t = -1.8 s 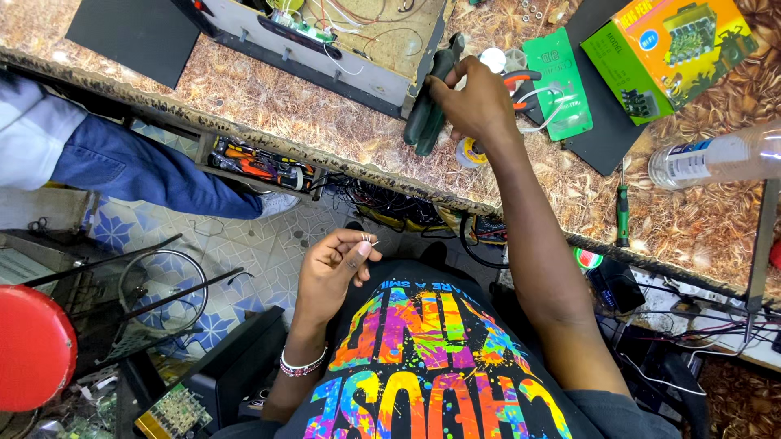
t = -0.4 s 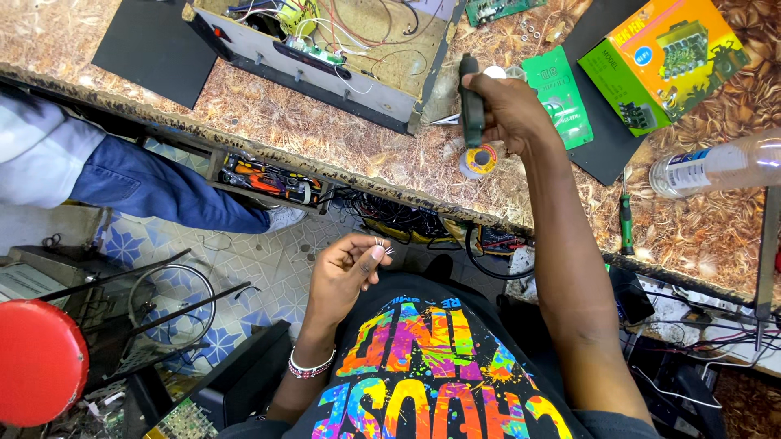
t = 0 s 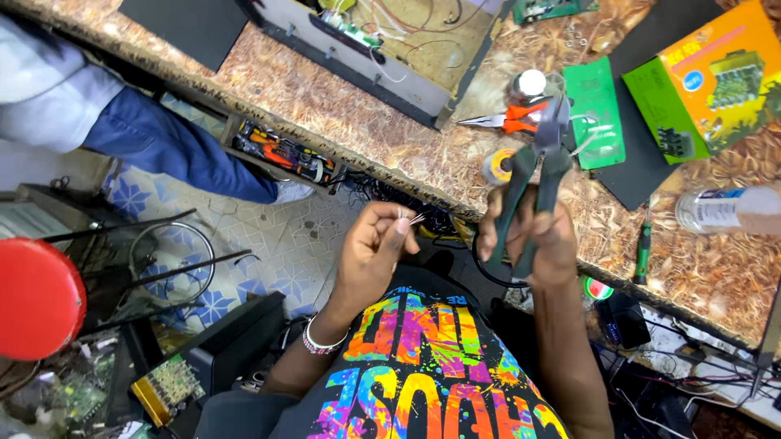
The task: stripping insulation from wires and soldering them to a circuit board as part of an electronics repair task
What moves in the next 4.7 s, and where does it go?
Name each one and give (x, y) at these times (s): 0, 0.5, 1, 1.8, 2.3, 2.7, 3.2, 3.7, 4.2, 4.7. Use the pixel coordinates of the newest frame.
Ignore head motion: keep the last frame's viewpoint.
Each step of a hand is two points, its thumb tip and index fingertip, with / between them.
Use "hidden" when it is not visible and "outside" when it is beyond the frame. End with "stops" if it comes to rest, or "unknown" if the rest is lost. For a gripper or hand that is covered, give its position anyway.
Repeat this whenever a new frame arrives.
green-handled wire cutters: (537, 173) (490, 242) (495, 246) (466, 261) (477, 266) (479, 264) (494, 264) (497, 258) (496, 268) (495, 260)
short white and red ribbon wire: (411, 218) (429, 226) (436, 225) (439, 236) (454, 237) (446, 244) (444, 235) (449, 238) stops
left hand: (402, 222)/(411, 214) (440, 223)/(450, 206) (439, 225)/(451, 208) (433, 233)/(432, 257) (445, 236)/(473, 228) (436, 241)/(450, 275) (433, 246)/(439, 276) (438, 247)/(449, 250) (442, 238)/(453, 270) (437, 237)/(445, 270)
right hand: (536, 219)/(521, 230) (481, 251)/(491, 245) (492, 253)/(506, 256) (442, 273)/(447, 274) (450, 285)/(456, 277) (455, 269)/(460, 262) (483, 274)/(493, 277) (497, 277)/(515, 276) (474, 278)/(487, 281) (479, 265)/(497, 275)

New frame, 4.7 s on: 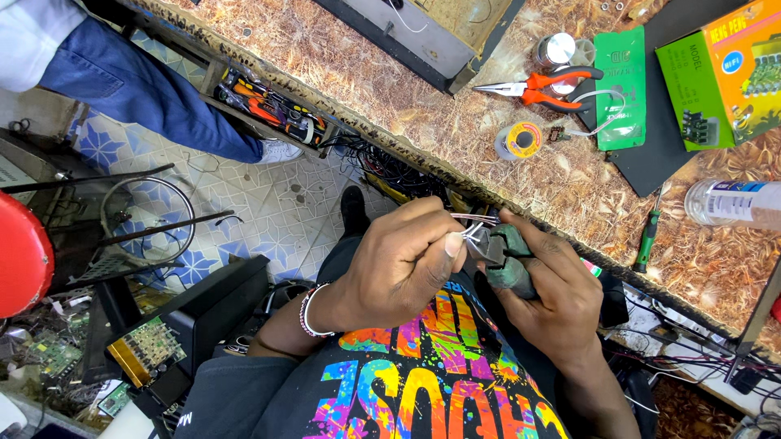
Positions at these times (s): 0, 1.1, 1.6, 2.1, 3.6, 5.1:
short white and red ribbon wire: (470, 229) (471, 234) (471, 233) (472, 233) (461, 237) (469, 247)
left hand: (454, 233)/(457, 268) (461, 240)/(464, 272) (461, 236)/(461, 266) (460, 239)/(461, 267) (447, 233)/(457, 267) (459, 253)/(440, 283)
right hand: (489, 257)/(505, 268) (503, 261)/(513, 267) (503, 265)/(524, 277) (498, 259)/(510, 265) (493, 260)/(511, 271) (496, 262)/(502, 266)

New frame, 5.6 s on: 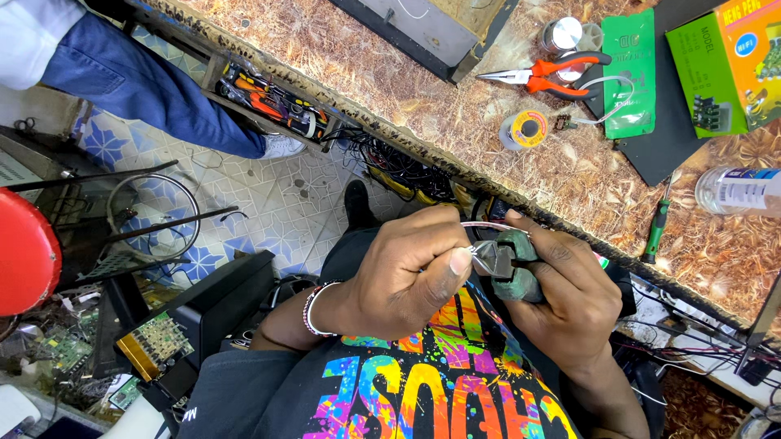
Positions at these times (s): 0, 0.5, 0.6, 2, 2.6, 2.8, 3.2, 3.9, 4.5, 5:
short white and red ribbon wire: (471, 245) (471, 248) (471, 249) (466, 244) (469, 259) (470, 259) (471, 261) (453, 252) (454, 236) (453, 242)
left hand: (463, 254)/(449, 277) (463, 259)/(442, 277) (463, 258)/(445, 280) (452, 251)/(448, 291) (453, 261)/(451, 290) (456, 262)/(451, 292) (456, 264)/(448, 294) (472, 263)/(469, 255) (463, 244)/(467, 237) (461, 249)/(468, 244)
right hand: (503, 260)/(517, 269) (509, 264)/(523, 274) (506, 266)/(520, 273) (488, 271)/(500, 274) (524, 265)/(531, 272) (532, 265)/(529, 263) (547, 269)/(544, 275) (515, 263)/(526, 267) (501, 255)/(511, 255) (509, 251)/(521, 251)

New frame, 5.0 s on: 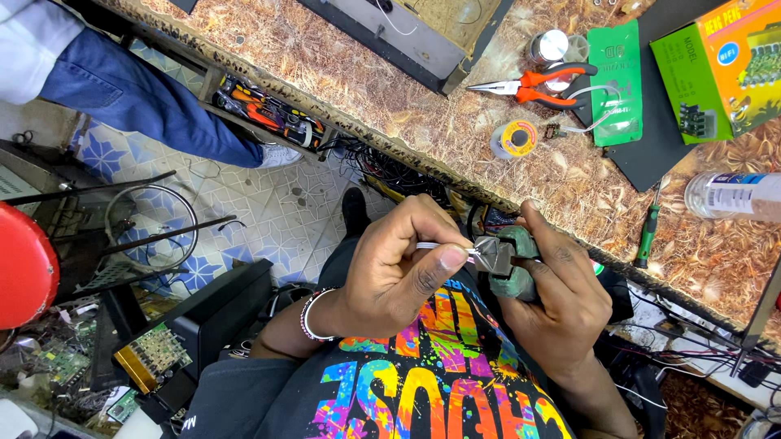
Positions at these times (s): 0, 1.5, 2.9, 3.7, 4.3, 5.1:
short white and red ribbon wire: (445, 248) (459, 264) (459, 268) (460, 268) (458, 255) (472, 262)
left hand: (454, 254)/(461, 249) (445, 256)/(446, 291) (450, 260)/(429, 299) (453, 260)/(439, 302) (444, 257)/(468, 276) (454, 258)/(467, 250)
right hand: (502, 255)/(514, 256) (506, 258)/(510, 266) (505, 266)/(512, 273) (509, 268)/(511, 272) (505, 264)/(515, 271) (525, 253)/(532, 261)

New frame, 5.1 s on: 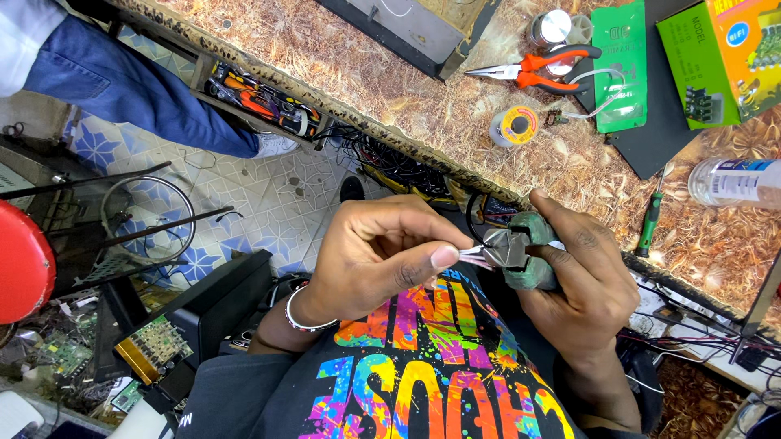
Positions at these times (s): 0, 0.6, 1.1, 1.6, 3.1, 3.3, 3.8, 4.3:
green-handled wire cutters: (525, 250) (522, 257) (509, 256) (485, 257) (507, 269) stops
short white and red ribbon wire: (471, 256) (452, 285) (461, 286) (442, 289) (452, 302) stops
left hand: (452, 252)/(465, 243) (453, 251)/(470, 253) (451, 245)/(462, 289) (450, 240)/(443, 273) (462, 249)/(459, 297) (465, 255)/(445, 302) (457, 262)/(423, 287) (463, 262)/(421, 285)
right hand: (525, 244)/(532, 252) (535, 247)/(533, 262) (504, 247)/(522, 271) (476, 246)/(484, 262) (487, 250)/(504, 266) (493, 247)/(508, 264) (502, 260)/(516, 260) (503, 260)/(519, 268)

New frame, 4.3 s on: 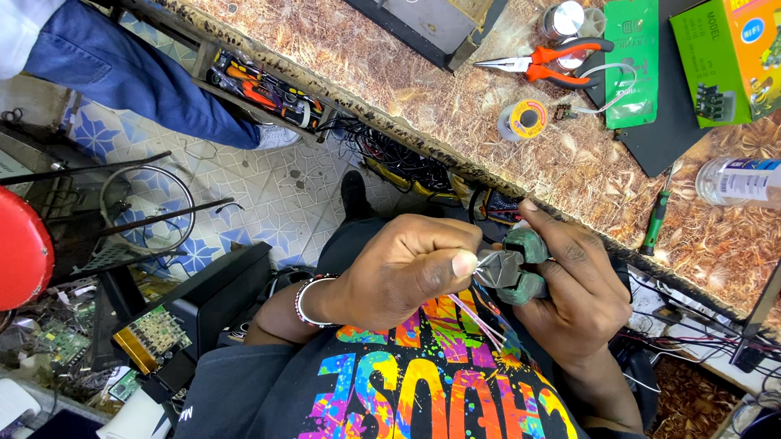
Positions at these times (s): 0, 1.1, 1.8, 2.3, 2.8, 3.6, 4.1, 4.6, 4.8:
green-handled wire cutters: (519, 267) (519, 270) (520, 265) (533, 253) (515, 260) (521, 274) stops
left hand: (474, 258)/(428, 281) (469, 262)/(425, 287) (472, 253)/(439, 299) (446, 234)/(418, 266) (466, 251)/(427, 282) (470, 267)/(430, 295) (470, 263)/(430, 300) stops
right hand: (511, 257)/(527, 265) (494, 256)/(514, 245) (524, 249)/(526, 248) (490, 259)/(496, 244) (509, 251)/(516, 246) (502, 258)/(520, 262) (512, 264)/(528, 272) (511, 261)/(532, 278) (507, 264)/(527, 273)

